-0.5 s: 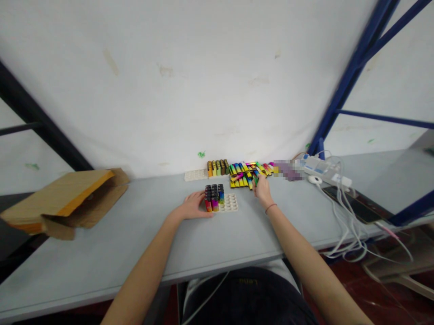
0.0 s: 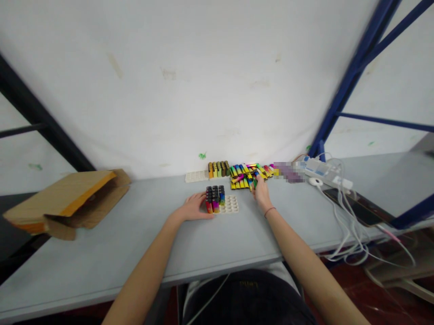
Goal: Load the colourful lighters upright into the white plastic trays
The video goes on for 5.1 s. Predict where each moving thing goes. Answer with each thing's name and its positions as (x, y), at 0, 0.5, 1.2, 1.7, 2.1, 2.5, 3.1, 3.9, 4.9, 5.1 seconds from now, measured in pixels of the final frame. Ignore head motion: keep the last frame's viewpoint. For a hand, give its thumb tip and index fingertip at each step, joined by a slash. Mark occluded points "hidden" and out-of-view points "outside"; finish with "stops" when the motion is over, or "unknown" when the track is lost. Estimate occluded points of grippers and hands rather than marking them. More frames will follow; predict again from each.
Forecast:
green and yellow lighter: hidden (248, 184) (220, 225) (216, 238) (229, 200) (223, 203) stops
green and yellow lighter: hidden hidden hidden hidden hidden hidden (259, 180) (258, 179) (249, 189) (249, 190)

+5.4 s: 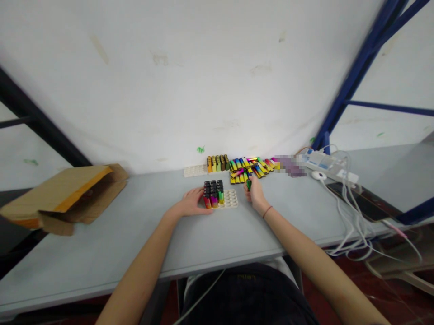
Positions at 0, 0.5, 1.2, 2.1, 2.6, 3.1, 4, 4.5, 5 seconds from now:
green and yellow lighter: (249, 184) (244, 178) (223, 200) stops
purple and yellow lighter: hidden hidden hidden (274, 163) (276, 162) (274, 167) (269, 179) (271, 176) (273, 177)
right hand: (248, 176)/(247, 187) (239, 177)/(239, 180) (222, 199)/(221, 195) (230, 188)/(231, 185) (270, 170)/(267, 166) (264, 175)/(265, 168) (256, 190)/(255, 185) (270, 178)/(269, 176) (275, 180)/(274, 182)

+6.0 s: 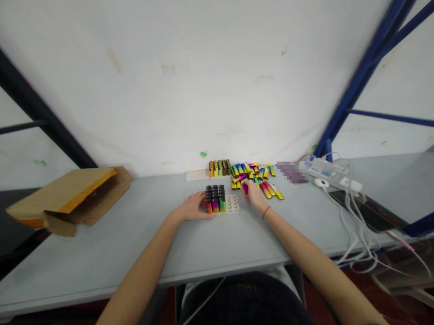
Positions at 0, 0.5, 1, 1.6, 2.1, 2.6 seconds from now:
purple and yellow lighter: hidden hidden (251, 186) (235, 187) (228, 191) (229, 191)

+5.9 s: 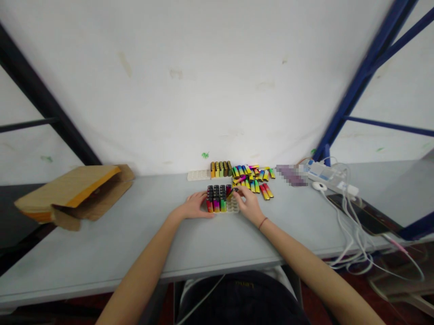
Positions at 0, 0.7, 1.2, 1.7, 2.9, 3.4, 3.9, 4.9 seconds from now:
red and yellow lighter: (269, 190) (270, 189) (270, 187) (265, 177) (250, 193) (250, 192) (243, 194) (229, 197)
right hand: (234, 194)/(232, 190) (252, 186)/(245, 180) (273, 189)/(271, 188) (264, 179)/(263, 179) (250, 185)/(249, 195) (250, 185)/(248, 190) unknown

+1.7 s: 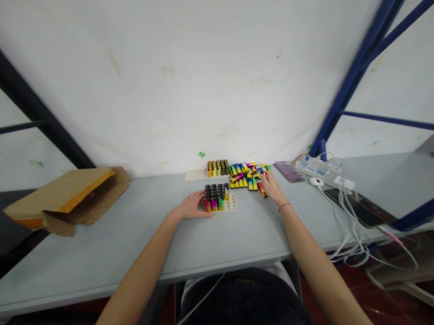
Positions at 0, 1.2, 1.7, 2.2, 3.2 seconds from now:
red and yellow lighter: (263, 174) (248, 191) (248, 190) (242, 192) (227, 196)
right hand: (262, 176)/(261, 177) (248, 183)/(248, 192) (249, 182)/(247, 188) unknown

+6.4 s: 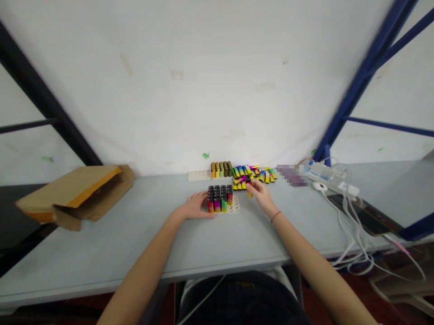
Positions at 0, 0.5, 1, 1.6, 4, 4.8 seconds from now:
red and yellow lighter: (249, 189) (233, 200) stops
green and yellow lighter: (258, 185) (258, 185) (258, 185) (263, 188) (261, 188) (232, 203)
right hand: (245, 184)/(248, 188) (232, 200)/(234, 195) (239, 193)/(235, 188) (266, 192)/(266, 190) (257, 182)/(258, 190) (232, 200)/(231, 195)

